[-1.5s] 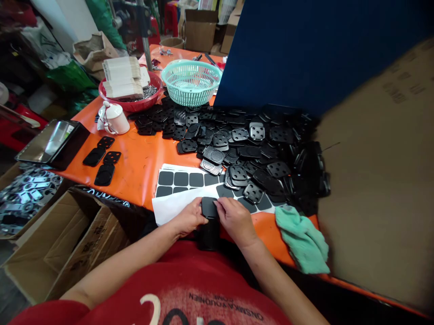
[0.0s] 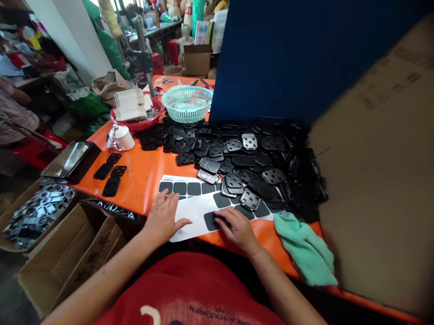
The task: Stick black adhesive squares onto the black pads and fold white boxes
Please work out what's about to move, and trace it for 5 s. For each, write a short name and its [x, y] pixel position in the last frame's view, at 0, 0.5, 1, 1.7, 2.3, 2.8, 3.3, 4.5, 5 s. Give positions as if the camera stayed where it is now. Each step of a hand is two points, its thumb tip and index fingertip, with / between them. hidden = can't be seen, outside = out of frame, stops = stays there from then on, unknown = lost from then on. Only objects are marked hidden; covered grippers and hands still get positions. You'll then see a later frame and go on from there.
white backing sheet with black squares: [201, 213] [203, 217] [206, 217] [201, 215] [202, 216] [211, 211] stops
black adhesive square: [212, 221] [212, 221] [219, 221] [215, 220] [215, 222] [240, 212] [240, 196] [232, 198] [230, 198]
black hinged pad: [114, 181] [114, 181] [114, 181] [114, 181] [114, 181] [114, 181] [119, 174] [167, 210] [178, 224]
left hand: [188, 218]/[178, 196] [205, 217]/[200, 211] [200, 216]/[205, 205] [195, 212]/[198, 199] [197, 212]/[198, 202] [170, 182]/[164, 180] [127, 179]/[117, 173] [178, 192]/[177, 189] [190, 208]/[187, 199]
right hand: [218, 218]/[214, 214] [218, 219]/[214, 210] [221, 219]/[214, 212] [221, 221]/[214, 217] [221, 223]/[215, 222] [243, 208]/[246, 206] [249, 204]/[251, 199] [245, 206]/[244, 201] [245, 206]/[243, 201]

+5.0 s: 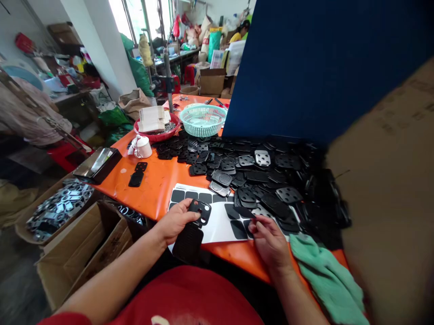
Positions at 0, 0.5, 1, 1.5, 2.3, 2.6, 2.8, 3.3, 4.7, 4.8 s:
black adhesive square: [243, 212] [244, 212] [244, 213] [269, 192] [260, 230] [258, 230] [256, 230] [243, 228] hidden hidden
black hinged pad: [193, 229] [198, 235] [201, 234] [215, 234] [238, 246] [237, 244] [238, 244] [232, 241] hidden outside
left hand: [205, 216]/[202, 208] [210, 222]/[208, 214] [211, 223]/[209, 213] [224, 223]/[218, 216] [248, 232]/[238, 220] [245, 231]/[239, 218] [242, 232]/[236, 218] [224, 224]/[223, 216] [231, 230]/[225, 229] [229, 229]/[223, 228]
right hand: [259, 222]/[257, 217] [259, 222]/[258, 217] [259, 222]/[258, 217] [267, 226]/[274, 205] [255, 274]/[266, 245] [253, 270]/[264, 244] [253, 269]/[263, 244] [258, 260]/[255, 239] unknown

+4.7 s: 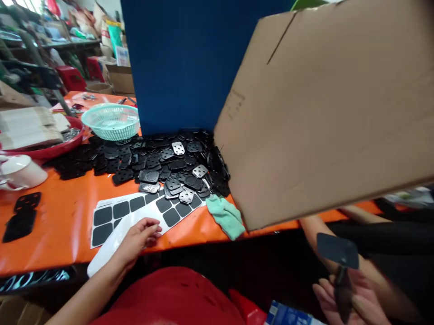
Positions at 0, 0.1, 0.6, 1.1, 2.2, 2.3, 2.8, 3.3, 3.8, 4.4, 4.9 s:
black adhesive square: [338, 250] [344, 261] [308, 248] hidden hidden hidden hidden [212, 242] [195, 215] [180, 205] [171, 217]
black hinged pad: [343, 291] [332, 273] [288, 242] [286, 239] hidden hidden hidden hidden hidden hidden hidden
black hinged pad: [22, 217] [22, 217] [22, 217] [22, 217] [22, 217] [22, 217] [25, 203] [29, 206] [155, 229] [169, 240] [167, 248]
left hand: [161, 224]/[159, 225] [159, 224]/[158, 225] [158, 225]/[157, 224] [160, 230]/[160, 231] [160, 238]/[160, 238] [158, 238]/[158, 238] [49, 206]/[37, 201] [47, 209]/[20, 203] [154, 230]/[147, 224] [167, 243]/[162, 235] [168, 235]/[164, 232]
right hand: [343, 287]/[346, 270] [338, 287]/[346, 276] [295, 248]/[318, 258] [285, 241]/[306, 255] unknown

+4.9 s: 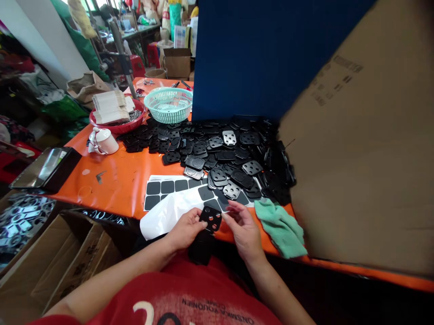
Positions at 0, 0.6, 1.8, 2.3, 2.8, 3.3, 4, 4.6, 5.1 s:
black adhesive square: [214, 206] [210, 221] [208, 219] stops
black hinged pad: [205, 234] [199, 232] [197, 228] [196, 230] [197, 230] [198, 230] stops
left hand: [213, 223]/[206, 219] [204, 233]/[206, 220] stops
right hand: [223, 213]/[229, 202] [218, 215]/[220, 219] [214, 213]/[216, 216] [213, 213]/[216, 216] [213, 213]/[215, 216] [213, 216]/[213, 220] [215, 214]/[223, 200] [210, 224]/[210, 210] [211, 226]/[209, 212]

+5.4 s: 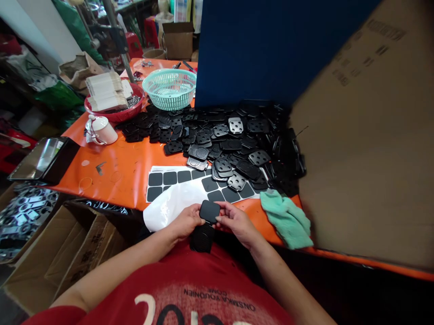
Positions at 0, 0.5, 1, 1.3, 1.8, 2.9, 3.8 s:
left hand: [208, 225]/[211, 210] [214, 219]/[211, 211] [214, 214]/[212, 211] [210, 202]/[212, 211] [205, 196]/[213, 209] [216, 219]/[213, 211] unknown
right hand: [215, 218]/[213, 205] [214, 208]/[218, 212] [219, 204]/[215, 207] [217, 206]/[216, 208] [218, 208]/[214, 208] [220, 212]/[213, 204] [218, 218]/[214, 210]

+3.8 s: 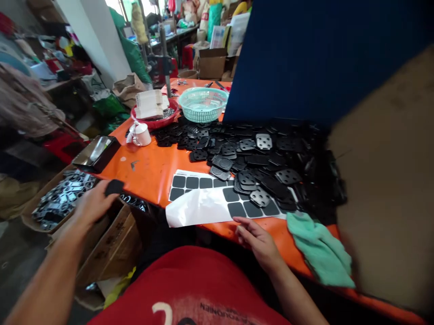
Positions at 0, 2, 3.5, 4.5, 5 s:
white backing sheet with black squares: [214, 205] [204, 199] [206, 204] [216, 198] [216, 199]
black hinged pad: hidden [353, 297] [207, 162] stops
right hand: [239, 227]/[234, 220] outside/[371, 317] [229, 232]/[223, 219] [241, 219]/[229, 208] [239, 219]/[228, 212]

